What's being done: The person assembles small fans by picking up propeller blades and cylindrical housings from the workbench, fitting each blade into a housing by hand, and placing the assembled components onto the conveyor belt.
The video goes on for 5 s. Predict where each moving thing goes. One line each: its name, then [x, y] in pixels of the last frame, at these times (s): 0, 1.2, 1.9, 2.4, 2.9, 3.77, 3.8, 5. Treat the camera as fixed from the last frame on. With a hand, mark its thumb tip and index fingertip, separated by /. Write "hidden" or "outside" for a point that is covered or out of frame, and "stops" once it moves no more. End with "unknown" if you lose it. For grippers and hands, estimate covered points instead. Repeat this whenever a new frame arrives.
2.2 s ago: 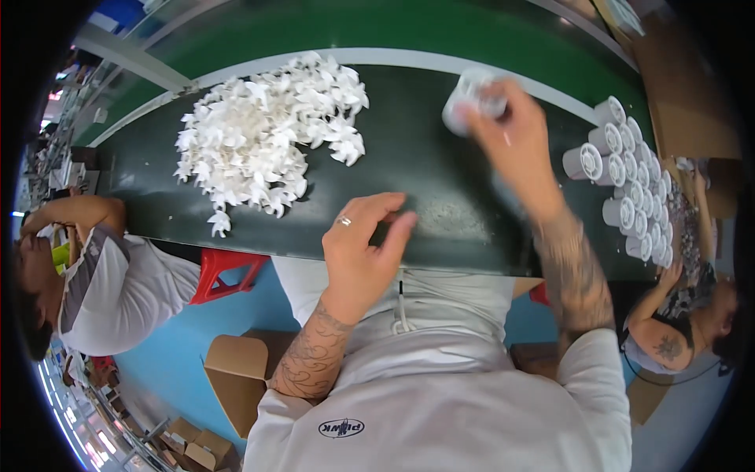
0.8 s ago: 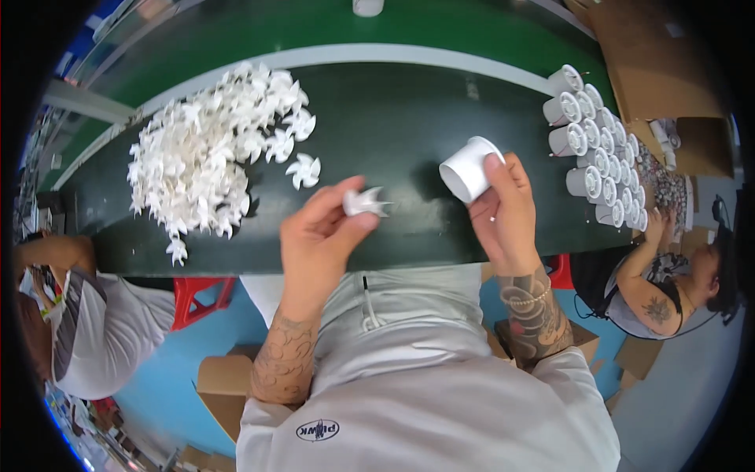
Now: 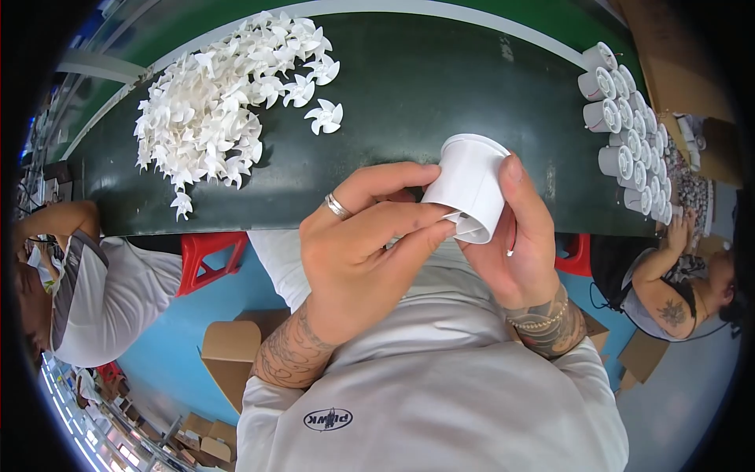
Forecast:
white cylindrical fan housing: [468, 186] outside outside stops
white cylindrical fan housing: [616, 162] [616, 162] [577, 119] [564, 71] [533, 100] [464, 153] [464, 154] [437, 159]
white plastic propeller blade: [324, 116] [349, 121] [368, 153] [350, 160] [332, 148] [465, 176] [463, 180] [442, 192]
left hand: [440, 228]/[435, 214] [349, 145]/[337, 116] [357, 173]/[359, 141] [353, 166]/[349, 132] [349, 158]/[339, 139] [443, 184]/[445, 164] [438, 188]/[438, 168] [409, 198]/[429, 176]
right hand: [522, 155]/[462, 148] outside [567, 138]/[584, 131] [565, 78]/[580, 92] [523, 108]/[539, 95] [515, 116]/[460, 112] [514, 117]/[459, 114] [483, 120]/[438, 123]

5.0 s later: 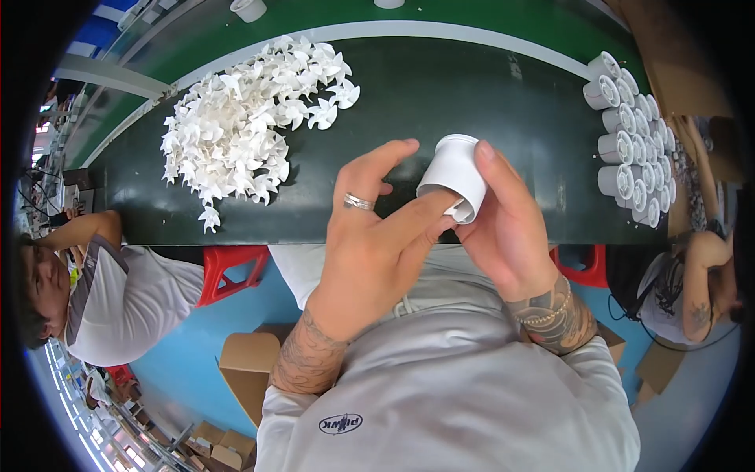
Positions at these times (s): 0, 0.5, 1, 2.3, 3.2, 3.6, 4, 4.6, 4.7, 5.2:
white cylindrical fan housing: [248, 8] [248, 8] [248, 8] [248, 8] [248, 8] [248, 8] [248, 8] [194, 45] [189, 44] [140, 35]
white cylindrical fan housing: [453, 178] [444, 185] [444, 190] [438, 192] outside stops
white cylindrical fan housing: [600, 93] [600, 93] [600, 93] [600, 93] [585, 81] [566, 65] [530, 81] [529, 95] [535, 100] [527, 94]
white plastic propeller blade: [455, 210] [445, 211] [439, 216] [436, 223] hidden hidden hidden hidden hidden hidden
white plastic propeller blade: [322, 113] [322, 113] [322, 113] [322, 113] [339, 134] [335, 142] [297, 153] [255, 68] [250, 57] [228, 7]
left hand: [427, 215]/[444, 195] [430, 217]/[436, 200] [430, 223]/[422, 211] [426, 214]/[411, 172] [349, 153]/[339, 138] [339, 150]/[332, 142] [301, 153]/[295, 137] [197, 46]/[193, 45] [194, 52]/[187, 52] [231, 25]/[227, 17]
right hand: [492, 142]/[451, 145] [480, 145]/[437, 153] [479, 147]/[463, 177] [468, 156]/[434, 162] [568, 101]/[588, 85] [556, 78]/[563, 58] [525, 90]/[532, 72] [519, 104]/[528, 85] [523, 107]/[531, 90] [521, 100]/[534, 89]

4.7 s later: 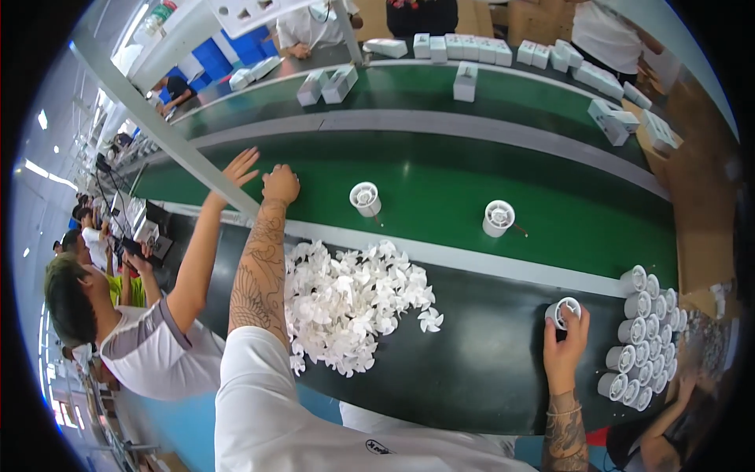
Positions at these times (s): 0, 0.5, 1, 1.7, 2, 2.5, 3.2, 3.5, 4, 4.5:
white cylindrical fan housing: [294, 179] [267, 198] hidden hidden hidden hidden hidden hidden hidden hidden
white cylindrical fan housing: [564, 314] [557, 309] [475, 376] [449, 444] [448, 426] [448, 401] [498, 227] stops
white cylindrical fan housing: [612, 386] [612, 386] [612, 386] [612, 386] [612, 386] [612, 386] [612, 386] [599, 380] [558, 374] [514, 395]
white plastic propeller blade: [367, 281] [353, 223] [473, 386] [451, 439] [454, 425] [455, 405] hidden hidden hidden hidden
white plastic propeller blade: [431, 320] [431, 320] [431, 320] [431, 320] [431, 320] [431, 320] [419, 322] [435, 327] [465, 367] [506, 431]
left hand: [294, 179]/[288, 176] [350, 235]/[348, 224] [454, 386]/[461, 376] [450, 428]/[429, 428] [455, 414]/[430, 410] [444, 394]/[437, 369] [422, 328]/[418, 319] [433, 330]/[432, 319] [463, 369]/[465, 362] [493, 424]/[503, 418]
right hand: [552, 322]/[562, 309] [552, 318]/[564, 308] [511, 346]/[475, 330] [492, 403]/[483, 398] [497, 393]/[481, 386] [485, 366]/[466, 358] [586, 360]/[616, 342] [592, 381]/[609, 373] [547, 380]/[563, 375] [547, 387]/[524, 370]

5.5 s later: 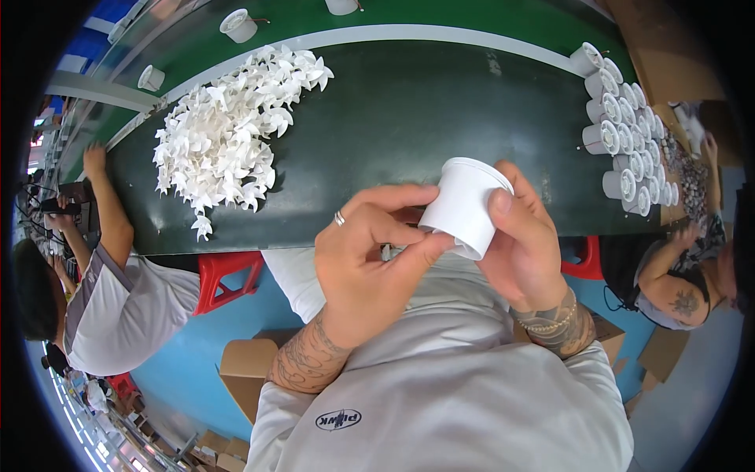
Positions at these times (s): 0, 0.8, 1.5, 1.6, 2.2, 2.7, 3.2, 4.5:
white cylindrical fan housing: [466, 208] [460, 192] [445, 188] [452, 184] [443, 19] stops
white cylindrical fan housing: [585, 59] [585, 59] [585, 59] [585, 59] [585, 59] [532, 57] [501, 88] [464, 147]
white plastic propeller blade: [454, 244] [439, 205] [419, 179] [426, 182] hidden hidden hidden hidden
white plastic propeller blade: hidden hidden hidden hidden hidden [330, 111] [343, 113] [466, 187]
left hand: [438, 239]/[422, 237] [429, 211]/[416, 167] [418, 194]/[420, 150] [403, 183]/[407, 142] [331, 102]/[326, 83] [342, 130]/[331, 108] [342, 126]/[331, 105] [438, 196]/[428, 176]
right hand: [496, 185]/[497, 203] [482, 153]/[441, 154] [452, 143]/[425, 152] [459, 136]/[444, 140] [495, 27]/[506, 1] [539, 67]/[539, 40] [497, 106]/[496, 64] [510, 122]/[477, 123]

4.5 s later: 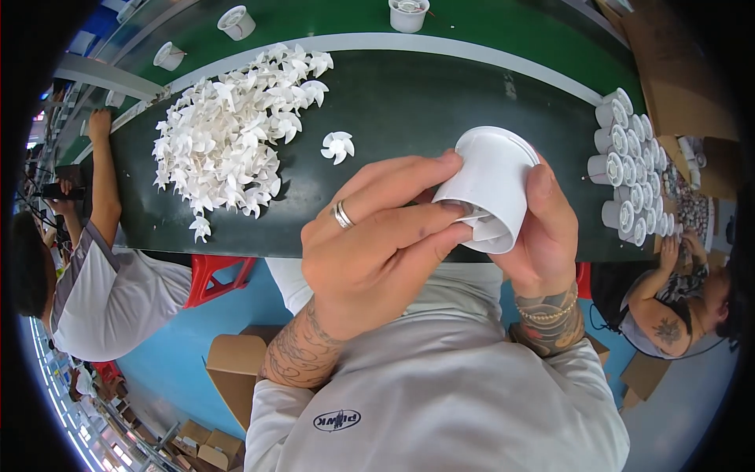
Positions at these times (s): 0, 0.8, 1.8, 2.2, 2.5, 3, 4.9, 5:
white cylindrical fan housing: [485, 189] [469, 189] [444, 191] [435, 185] [444, 191] [440, 192] [439, 2] outside
white plastic propeller blade: [479, 223] [456, 222] [447, 209] [438, 205] [448, 215] [442, 213] hidden hidden
left hand: [450, 228]/[444, 210] [450, 214]/[415, 202] [432, 211]/[430, 172] [441, 216]/[429, 160] [431, 223]/[429, 179] [425, 209]/[424, 172] [352, 164]/[351, 139] [334, 172]/[332, 148]
right hand: [530, 164]/[496, 158] [525, 178]/[464, 143] [491, 157]/[441, 162] [479, 156]/[433, 163] [480, 159]/[437, 168] [475, 159]/[434, 172] [461, 37]/[479, 12] [532, 101]/[562, 73]

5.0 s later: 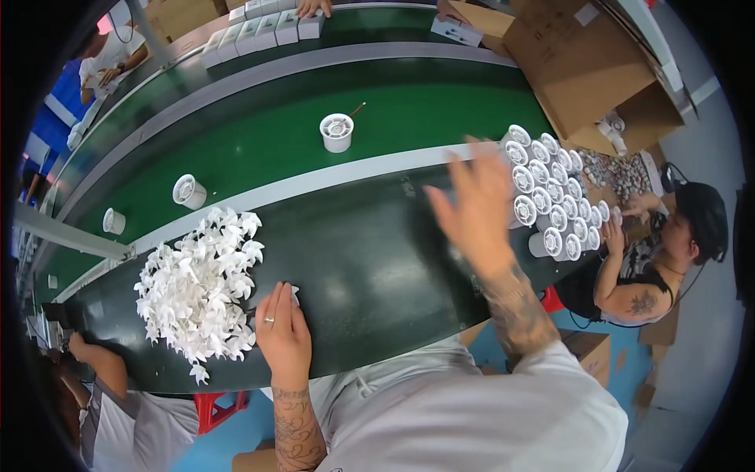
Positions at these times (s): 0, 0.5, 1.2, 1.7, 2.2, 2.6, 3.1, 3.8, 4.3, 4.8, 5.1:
white cylindrical fan housing: [521, 211] [481, 242] [456, 244] [410, 298] [385, 297] [375, 321] [364, 324] [379, 320] [363, 329] [396, 122] [368, 134]
white plastic propeller blade: [293, 295] [308, 307] [313, 319] [368, 319] [359, 332] [382, 342] [369, 346] hidden hidden hidden hidden
left hand: [295, 307]/[288, 290] [315, 316]/[303, 302] [320, 323]/[316, 314] [364, 322]/[362, 308] [365, 334]/[355, 316] [374, 341]/[371, 332] [372, 344]/[356, 346] [376, 341]/[361, 304] [367, 342]/[352, 303] [302, 328]/[298, 322] [267, 347]/[252, 337]
right hand: [437, 192]/[455, 156] [474, 256]/[486, 238] [447, 251]/[458, 242] [437, 262]/[404, 271] [411, 261]/[380, 268] [400, 279]/[365, 290] [401, 280]/[366, 286] [400, 260]/[372, 269] [373, 298]/[378, 307] [395, 126]/[403, 113] [453, 213]/[461, 185]

